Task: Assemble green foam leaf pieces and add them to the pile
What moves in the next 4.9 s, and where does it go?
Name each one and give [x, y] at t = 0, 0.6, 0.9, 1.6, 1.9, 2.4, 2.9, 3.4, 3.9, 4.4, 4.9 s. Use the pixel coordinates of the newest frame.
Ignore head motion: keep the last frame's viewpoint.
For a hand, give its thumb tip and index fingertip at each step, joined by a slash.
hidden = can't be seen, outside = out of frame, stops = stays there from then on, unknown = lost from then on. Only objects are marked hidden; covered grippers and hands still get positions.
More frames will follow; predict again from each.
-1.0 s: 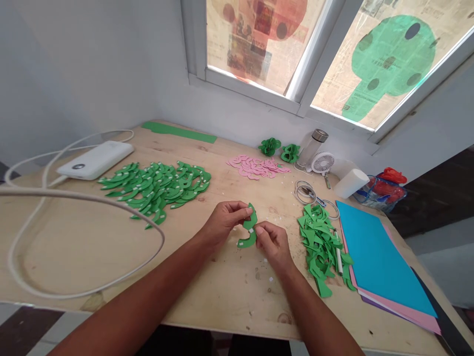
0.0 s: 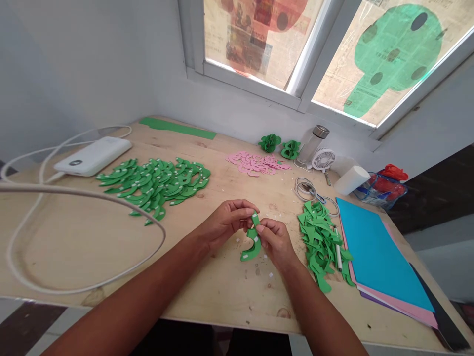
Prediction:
curved green foam leaf piece: [253, 236] [255, 238] [255, 235] [255, 235] [256, 235] [257, 229] [256, 223] [260, 218] [260, 217] [260, 218] [260, 222]
left hand: [256, 213]/[258, 214] [258, 215]/[260, 215] [259, 212]/[256, 223] [259, 210]/[255, 222] [258, 210]/[255, 222] [260, 215]/[261, 221] [257, 218]/[258, 223] [257, 220]/[260, 225] stops
right hand: [257, 228]/[259, 240] [258, 225]/[255, 234] [259, 223]/[257, 232] [258, 223]/[256, 234] [258, 222]/[258, 234] [261, 219]/[258, 230] [265, 221]/[261, 217] [265, 220]/[259, 218] [264, 221]/[258, 218] [265, 220]/[258, 219] [266, 220]/[261, 220]

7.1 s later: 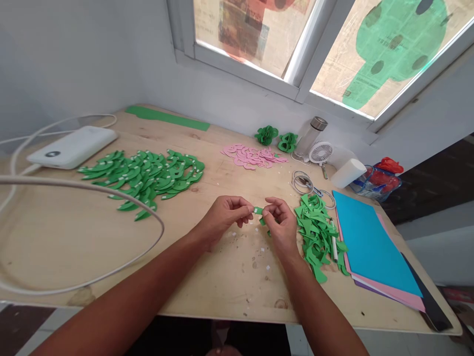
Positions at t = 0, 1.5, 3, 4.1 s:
curved green foam leaf piece: [260, 215] [260, 205] [259, 210] [257, 210]
right hand: [265, 212]/[266, 202] [262, 217]/[259, 221] [263, 216]/[261, 213] [263, 217]/[259, 220]

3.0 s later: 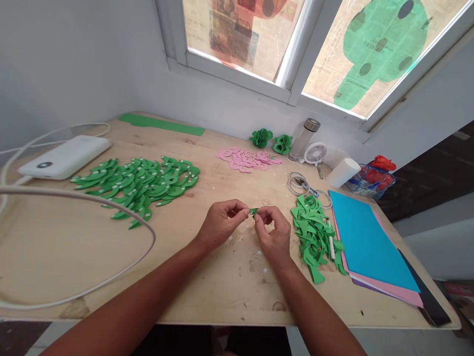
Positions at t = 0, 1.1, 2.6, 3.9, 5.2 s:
curved green foam leaf piece: [253, 213] [251, 212] [256, 226] [248, 205] [250, 209]

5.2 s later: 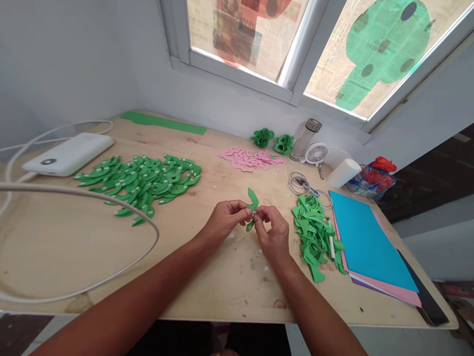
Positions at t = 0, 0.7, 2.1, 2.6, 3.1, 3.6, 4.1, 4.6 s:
curved green foam leaf piece: [253, 208] [257, 205] [259, 206] [261, 207] [247, 202] [249, 205] [256, 203] [256, 198]
left hand: [254, 211]/[252, 219] [254, 214]/[257, 217] [255, 215]/[258, 219] [255, 216]/[259, 220] [248, 205]/[246, 210] [250, 208]/[245, 212] [254, 209]/[255, 213] [254, 214]/[254, 216]
right hand: [258, 217]/[254, 215] [257, 214]/[257, 219] [259, 214]/[256, 219] [258, 216]/[258, 219] [265, 211]/[263, 215] [261, 213]/[263, 211] [260, 212]/[260, 215] [263, 210]/[260, 211]

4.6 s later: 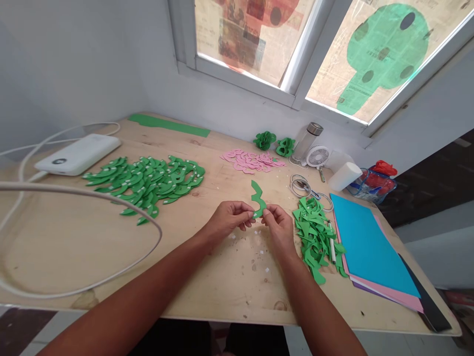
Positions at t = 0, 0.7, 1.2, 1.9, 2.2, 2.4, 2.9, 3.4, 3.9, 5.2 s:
right hand: [265, 211]/[262, 213] [260, 214]/[259, 215] [259, 217]/[256, 220] [258, 220]/[255, 223] [259, 221]/[255, 222] [258, 220]/[256, 223] [258, 222]/[255, 224] [259, 219]/[255, 221] [259, 219]/[257, 222] [263, 216]/[261, 217]

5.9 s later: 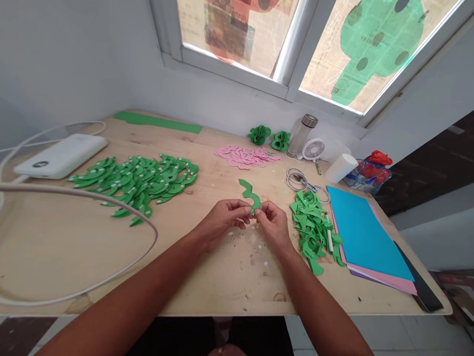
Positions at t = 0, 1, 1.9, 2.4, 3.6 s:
curved green foam leaf piece: [250, 195] [239, 199] [237, 201] [234, 201] [237, 205]
left hand: [252, 209]/[253, 214] [251, 205]/[247, 206] [252, 209]/[248, 210] stops
right hand: [257, 211]/[255, 215] [247, 217]/[247, 221] [250, 218]/[251, 221] [250, 214]/[249, 219] [250, 212]/[251, 217]

